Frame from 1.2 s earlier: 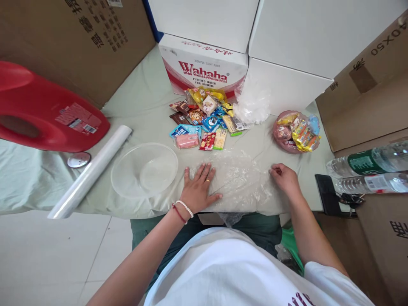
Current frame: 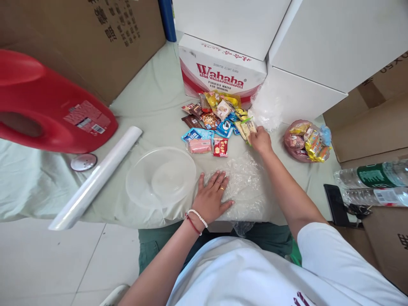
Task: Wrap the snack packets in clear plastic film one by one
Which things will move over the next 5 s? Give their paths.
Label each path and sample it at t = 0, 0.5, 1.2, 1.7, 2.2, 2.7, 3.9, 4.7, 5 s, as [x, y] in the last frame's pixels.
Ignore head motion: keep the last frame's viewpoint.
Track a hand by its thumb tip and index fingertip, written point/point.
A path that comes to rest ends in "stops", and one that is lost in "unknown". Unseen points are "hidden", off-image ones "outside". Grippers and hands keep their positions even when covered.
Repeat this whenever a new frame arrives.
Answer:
clear plastic film sheet: [244, 187] [244, 187] [244, 187] [244, 187] [244, 187] [244, 187] [244, 187] [244, 187] [237, 192]
green-ended cracker packets: [247, 130] [243, 128] [270, 149] [273, 179] [302, 242] [238, 198] [239, 194] [236, 191] [236, 191]
left hand: [233, 201]/[230, 179] [232, 199]/[230, 179] [219, 200]/[229, 178] [229, 209]/[232, 177] [224, 219]/[228, 178] [222, 215]/[225, 172] [220, 186]/[224, 171] [203, 229]/[219, 214] [212, 205]/[213, 207]
right hand: [251, 132]/[252, 131] [245, 129]/[248, 128] [266, 151]/[270, 147] [274, 190]/[268, 180] [308, 253]/[290, 235] [241, 208]/[235, 186] [242, 204]/[237, 185] [267, 232]/[257, 209] [271, 209]/[262, 208]

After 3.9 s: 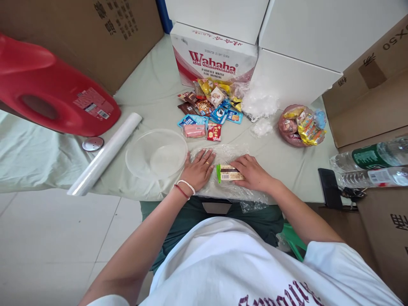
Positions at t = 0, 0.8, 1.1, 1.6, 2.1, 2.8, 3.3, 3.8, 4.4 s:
clear plastic film sheet: [233, 177] [233, 177] [228, 172] [223, 160] [215, 164] [231, 169] [234, 167] [232, 167] [218, 162]
green-ended cracker packets: [229, 173] [225, 170] [225, 170] [225, 170] [221, 168] [228, 169] [229, 167] [227, 168] [218, 163]
left hand: [212, 167]/[217, 154] [196, 205]/[211, 193] [203, 182]/[205, 186] [200, 177]/[192, 164] [215, 174]/[220, 167] [214, 163]/[204, 152] [222, 171]/[222, 171] [225, 179]/[228, 167] [217, 184]/[222, 181]
right hand: [232, 183]/[228, 166] [255, 209]/[247, 188] [258, 186]/[251, 186] [237, 147]/[235, 138] [225, 166]/[217, 165] [236, 178]/[224, 177] [236, 181]/[225, 180] [248, 167]/[249, 166] [213, 170]/[212, 167]

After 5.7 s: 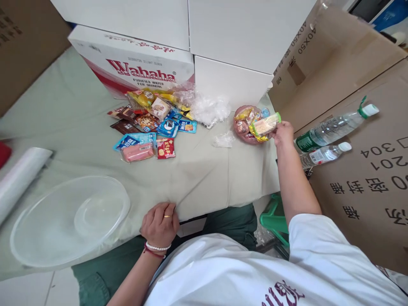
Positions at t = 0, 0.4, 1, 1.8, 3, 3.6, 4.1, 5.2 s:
small crumpled plastic film piece: [224, 140] [224, 140] [224, 140] [202, 186] [217, 125] [220, 131] stops
clear plastic film sheet: hidden hidden hidden hidden hidden [187, 106] [190, 179] [186, 188]
left hand: [171, 209]/[176, 204] [171, 209]/[176, 204] [172, 211]/[177, 204] [201, 188]/[186, 183] [170, 203]/[175, 202] [171, 208]/[178, 207] [184, 205]/[165, 188] [156, 204]/[166, 204]
right hand: [277, 121]/[278, 121] [272, 129]/[273, 126] [237, 134]/[241, 121] [216, 193]/[205, 194] [215, 130]/[217, 128] [178, 94]/[182, 92] [207, 185]/[196, 189] [205, 176]/[207, 170]

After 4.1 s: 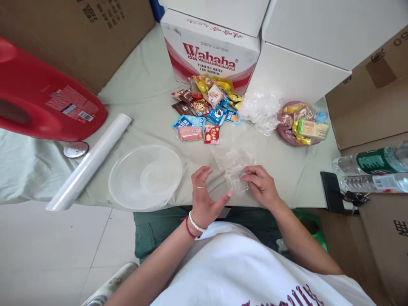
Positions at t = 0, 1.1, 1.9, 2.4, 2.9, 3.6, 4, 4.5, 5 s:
clear plastic film sheet: [235, 168] [234, 177] [244, 181] [259, 176] [256, 158] [257, 162] [286, 175] [284, 177] [238, 169]
left hand: [229, 191]/[215, 171] [204, 183]/[207, 185] [213, 171]/[213, 173] [214, 194]/[214, 190] [245, 174]/[239, 167] [221, 168]/[218, 170] [253, 168]/[247, 156] [251, 165]/[250, 160] [196, 188]/[205, 202]
right hand: [250, 179]/[239, 180] [247, 169]/[247, 163] [262, 174]/[256, 173] [273, 167]/[269, 171] [269, 168]/[264, 171] [270, 173]/[265, 173] [259, 178]/[254, 177] [254, 184]/[248, 182] [254, 175]/[249, 177]

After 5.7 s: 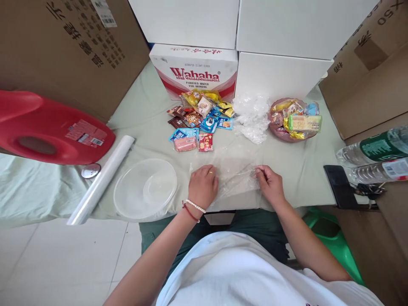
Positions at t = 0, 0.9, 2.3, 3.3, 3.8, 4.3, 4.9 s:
clear plastic film sheet: [235, 177] [223, 180] stops
white and brown snack packet: [204, 106] [204, 106] [204, 106] [223, 173] [226, 173] [227, 178] [216, 180]
left hand: [217, 176]/[219, 172] [223, 185]/[219, 166] [211, 181]/[207, 166] stops
right hand: [257, 170]/[254, 169] [274, 195]/[268, 194] [212, 123]/[213, 121] [239, 171]/[229, 175] [231, 183]/[227, 166] [234, 168]/[229, 168] [222, 153]/[225, 158]

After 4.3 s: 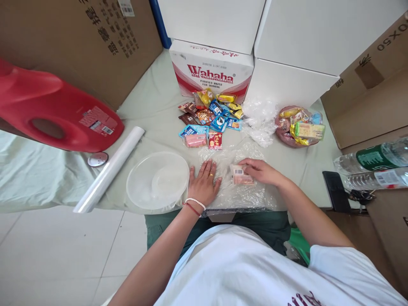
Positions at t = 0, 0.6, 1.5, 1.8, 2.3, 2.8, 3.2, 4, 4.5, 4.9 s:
clear plastic film sheet: [241, 180] [241, 180] [241, 180] [241, 180] [241, 180] [241, 180] [235, 179] [235, 169] stops
white and brown snack packet: [241, 175] [232, 176] [232, 176] [232, 176] [232, 176] [232, 176] [232, 176] hidden hidden hidden
red snack packet: [215, 140] [215, 140] [241, 169] [232, 177] [236, 179] [236, 177] [236, 177] [236, 177] [235, 174] [236, 173]
right hand: [244, 167]/[238, 167] [233, 152]/[234, 157] [235, 162]/[233, 164] [231, 176]/[226, 166] [236, 185]/[230, 170] [249, 199]/[247, 177] [255, 203]/[247, 200] [259, 159]/[255, 154] [223, 153]/[219, 147] [225, 153]/[228, 157]

